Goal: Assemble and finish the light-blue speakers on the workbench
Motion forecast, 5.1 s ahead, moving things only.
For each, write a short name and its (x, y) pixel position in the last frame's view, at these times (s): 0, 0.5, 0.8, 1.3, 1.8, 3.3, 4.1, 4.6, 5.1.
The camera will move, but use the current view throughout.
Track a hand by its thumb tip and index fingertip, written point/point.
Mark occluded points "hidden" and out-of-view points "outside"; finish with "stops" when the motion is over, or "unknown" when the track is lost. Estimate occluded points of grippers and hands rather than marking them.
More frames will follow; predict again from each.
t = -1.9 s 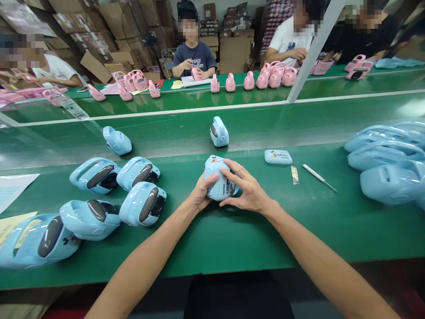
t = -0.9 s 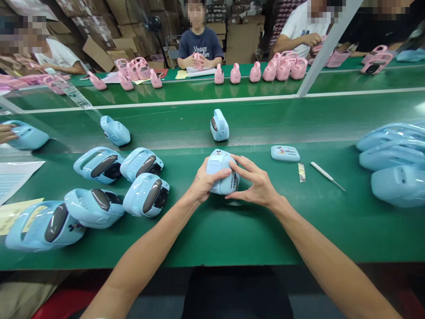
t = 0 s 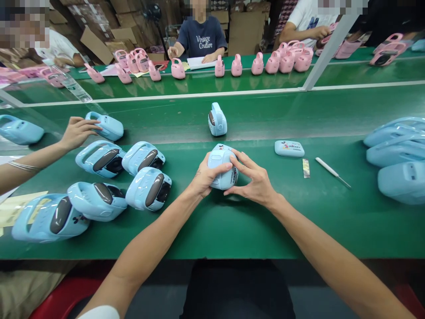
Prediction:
light-blue Mickey speaker with handle: (222, 168) (228, 169) (232, 167) (232, 169) (228, 158) (238, 169) (239, 169) (238, 161) (244, 172)
left hand: (232, 164)/(223, 154) (229, 170)/(227, 148) (236, 177)/(227, 152) (234, 168)/(225, 156) (224, 162)/(224, 155) (241, 195)/(235, 151) (249, 182)/(244, 159) (248, 185)/(230, 151) (253, 188)/(242, 163)
right hand: (223, 194)/(225, 157) (239, 169)/(240, 141) (238, 172)/(242, 150) (240, 162)/(243, 146) (233, 174)/(237, 145) (241, 186)/(240, 150) (241, 175)/(239, 154) (256, 157)/(246, 146) (270, 149)/(242, 156)

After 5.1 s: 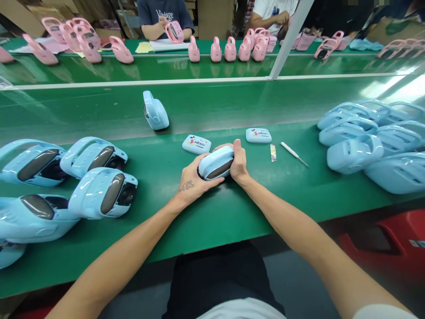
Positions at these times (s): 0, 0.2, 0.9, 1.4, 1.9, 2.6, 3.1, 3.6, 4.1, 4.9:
light-blue Mickey speaker with handle: (216, 164) (216, 163) (225, 128) (200, 120) (206, 102) stops
light-blue speaker body with handle: (103, 193) (103, 193) (103, 193) (103, 193) (108, 200) (164, 135) (182, 145) stops
light-blue Mickey cover panel: (197, 144) (197, 144) (197, 144) (197, 144) (197, 144) (194, 149) (209, 139) (222, 147) (225, 145) (220, 143)
left hand: (224, 179)/(212, 156) (224, 179)/(212, 156) (201, 166)/(199, 162) (216, 178)/(217, 175) unknown
right hand: (237, 139)/(213, 148) (236, 137)/(213, 147) (238, 106)/(238, 119) (197, 111)/(183, 102) (115, 180)/(108, 181) (191, 142)/(194, 132) (218, 145)/(207, 137) (219, 136)/(220, 138) (219, 140)/(222, 137) (230, 132)/(215, 133)

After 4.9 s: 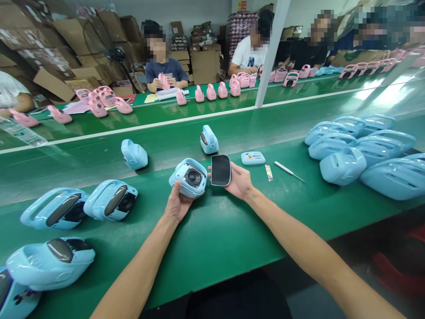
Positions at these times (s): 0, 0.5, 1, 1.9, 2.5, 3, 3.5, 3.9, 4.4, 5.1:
light-blue speaker body with handle: (190, 178) (193, 181) (195, 183) (192, 180) (189, 178) (191, 181) (195, 183) (197, 186) (200, 187) (198, 195)
light-blue Mickey cover panel: (220, 170) (206, 181) (208, 183) (218, 172) (220, 173) (210, 176) (207, 182) (207, 184) (193, 190) (209, 196)
left hand: (180, 178)/(186, 171) (200, 191)/(185, 171) (204, 194)/(189, 170) (192, 186)/(193, 172) (189, 181)/(187, 172) (197, 185)/(187, 172) (203, 190)/(192, 170) (199, 189)/(196, 173) (187, 185)/(199, 177) (198, 191)/(196, 174)
right hand: (227, 161)/(215, 162) (203, 192)/(202, 171) (204, 196)/(200, 174) (226, 168)/(219, 164) (226, 164)/(219, 165) (209, 184)/(209, 165) (204, 194)/(201, 173) (204, 200)/(199, 175) (200, 209)/(204, 176) (203, 218)/(196, 181)

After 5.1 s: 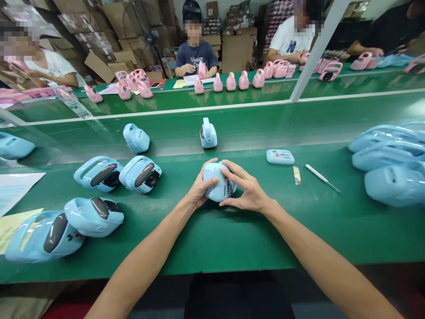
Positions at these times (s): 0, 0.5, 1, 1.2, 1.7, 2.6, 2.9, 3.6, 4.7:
light-blue speaker body with handle: (219, 182) (217, 181) (217, 181) (217, 181) (216, 181) (227, 169) (226, 175) (222, 168) (237, 178)
light-blue Mickey cover panel: (229, 184) (228, 184) (229, 183) (229, 183) (227, 184) (227, 181) (227, 186) (221, 174) hidden
left hand: (220, 178)/(217, 161) (225, 177)/(216, 163) (226, 177)/(215, 162) (226, 178)/(215, 163) (224, 176)/(215, 163) (224, 185)/(217, 161) (226, 191)/(222, 167) (212, 169)/(220, 160) (243, 193)/(232, 170)
right hand: (220, 204)/(220, 167) (221, 205)/(222, 167) (221, 205)/(221, 167) (222, 205)/(221, 168) (219, 205)/(219, 167) (231, 182)/(235, 152) (229, 187)/(230, 164) (238, 172)/(230, 156) (257, 158)/(236, 169)

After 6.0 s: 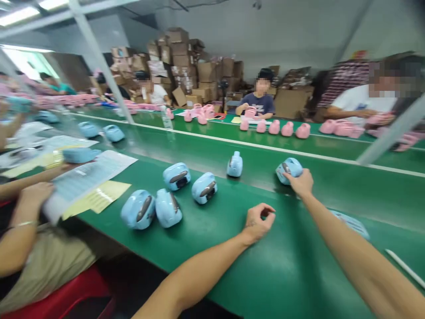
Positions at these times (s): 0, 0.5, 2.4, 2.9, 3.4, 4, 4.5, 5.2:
light-blue Mickey speaker with handle: (138, 209) (138, 209) hidden hidden hidden (291, 165) (288, 169) (301, 171)
right hand: (280, 170)/(296, 171) (293, 238)/(290, 235) (289, 260)/(288, 249) (282, 268)/(282, 256) (296, 283)/(308, 243) (337, 160)/(318, 147) (315, 187)/(331, 152) (337, 171)/(315, 160)

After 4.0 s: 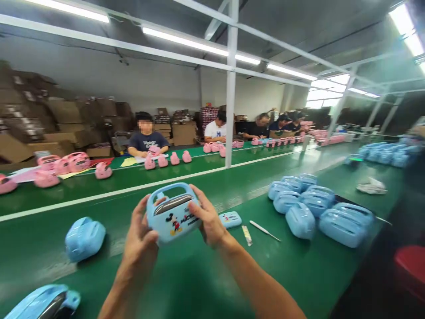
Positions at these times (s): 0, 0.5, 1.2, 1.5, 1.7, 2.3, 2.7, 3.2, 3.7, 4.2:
light-blue Mickey speaker with handle: (174, 213) (171, 218) (180, 216) (180, 218) (182, 217) (183, 217) (182, 217) (183, 217) (176, 228) (175, 229)
left hand: (164, 224)/(152, 196) (152, 225)/(165, 205) (189, 227)/(163, 201) (193, 229)/(165, 202) (184, 227)/(167, 201) (179, 232)/(169, 200) (170, 218)/(169, 207) (166, 211)/(173, 209) (144, 211)/(163, 214) (142, 212)/(162, 213)
right hand: (186, 203)/(187, 187) (176, 243)/(190, 192) (193, 209)/(183, 203) (195, 209)/(184, 204) (195, 217)/(193, 196) (194, 226)/(198, 194) (194, 214)/(192, 195) (195, 210)/(187, 198) (163, 268)/(185, 198) (161, 273)/(183, 200)

